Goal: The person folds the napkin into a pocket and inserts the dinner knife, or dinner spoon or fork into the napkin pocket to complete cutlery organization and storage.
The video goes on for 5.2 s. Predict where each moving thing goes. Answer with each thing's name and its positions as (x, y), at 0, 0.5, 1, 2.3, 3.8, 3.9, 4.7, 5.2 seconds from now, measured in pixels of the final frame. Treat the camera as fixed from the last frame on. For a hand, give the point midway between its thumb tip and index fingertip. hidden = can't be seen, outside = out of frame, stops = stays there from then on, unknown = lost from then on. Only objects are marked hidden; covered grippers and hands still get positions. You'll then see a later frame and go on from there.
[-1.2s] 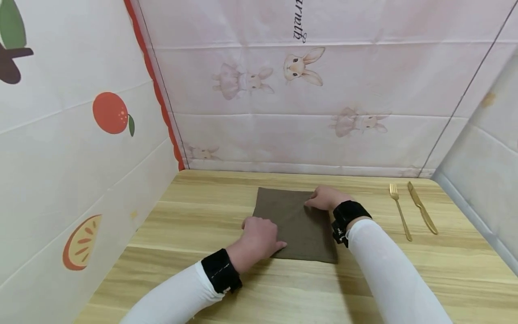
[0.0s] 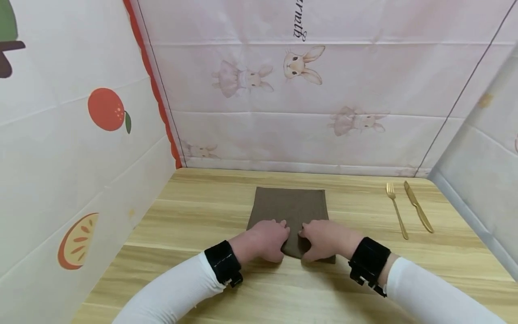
left hand: (282, 241) (281, 238) (281, 237) (258, 236) (247, 236) (247, 235) (247, 230) (248, 226)
right hand: (298, 245) (304, 247) (304, 247) (311, 240) (323, 240) (324, 240) (324, 231) (326, 228)

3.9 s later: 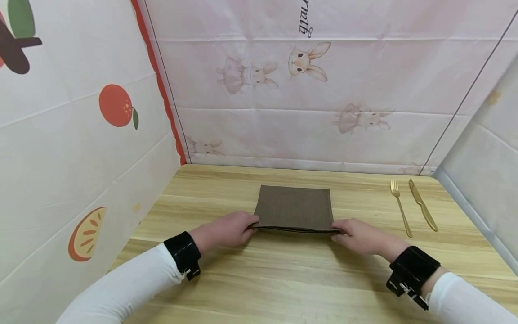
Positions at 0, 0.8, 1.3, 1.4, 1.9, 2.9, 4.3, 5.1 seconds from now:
left hand: (250, 232) (250, 227) (252, 223) (253, 222) (250, 226) (252, 214) (272, 210) (279, 217)
right hand: (327, 237) (327, 228) (329, 226) (328, 226) (328, 226) (328, 216) (326, 217) (297, 218)

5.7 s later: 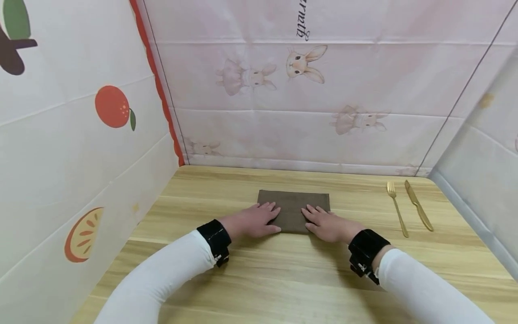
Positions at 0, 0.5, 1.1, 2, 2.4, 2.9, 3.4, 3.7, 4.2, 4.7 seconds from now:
left hand: (276, 218) (264, 215) (261, 216) (257, 221) (256, 219) (256, 217) (254, 216) (254, 215) (254, 207) (256, 195)
right hand: (300, 217) (303, 217) (311, 219) (315, 222) (315, 222) (316, 222) (315, 222) (315, 222) (316, 207) (314, 197)

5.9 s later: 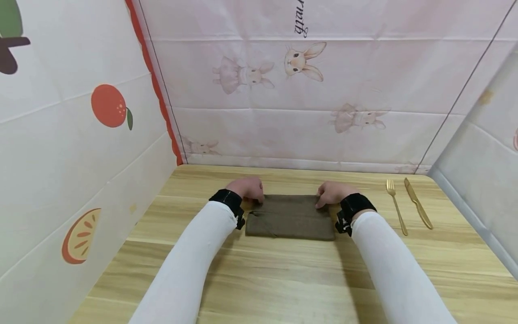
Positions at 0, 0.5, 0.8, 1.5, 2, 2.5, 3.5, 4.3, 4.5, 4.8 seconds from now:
left hand: (254, 198) (254, 200) (255, 200) (257, 195) (256, 196) (253, 208) (250, 228) stops
right hand: (316, 203) (317, 202) (316, 202) (317, 199) (319, 201) (323, 215) (323, 232) stops

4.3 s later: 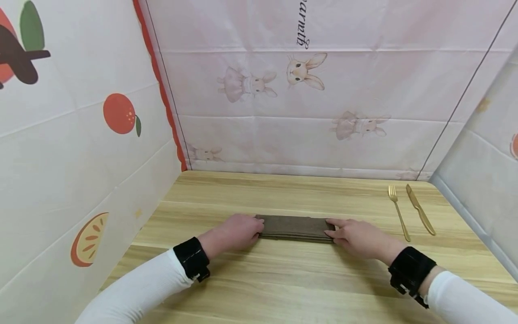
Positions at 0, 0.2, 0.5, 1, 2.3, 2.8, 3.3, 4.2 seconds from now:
left hand: (253, 236) (253, 236) (253, 236) (252, 235) (253, 234) (255, 225) (261, 235) (257, 233)
right hand: (326, 236) (327, 235) (327, 236) (281, 231) (269, 233) (267, 227) (264, 217) (266, 217)

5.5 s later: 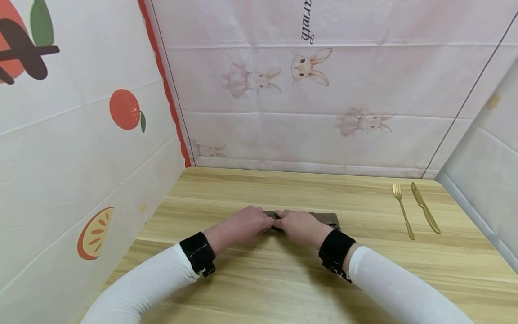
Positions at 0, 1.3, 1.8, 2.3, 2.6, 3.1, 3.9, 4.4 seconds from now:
right hand: (273, 225) (276, 235) (280, 237) (279, 236) (277, 235) (273, 231) (312, 228) (325, 234)

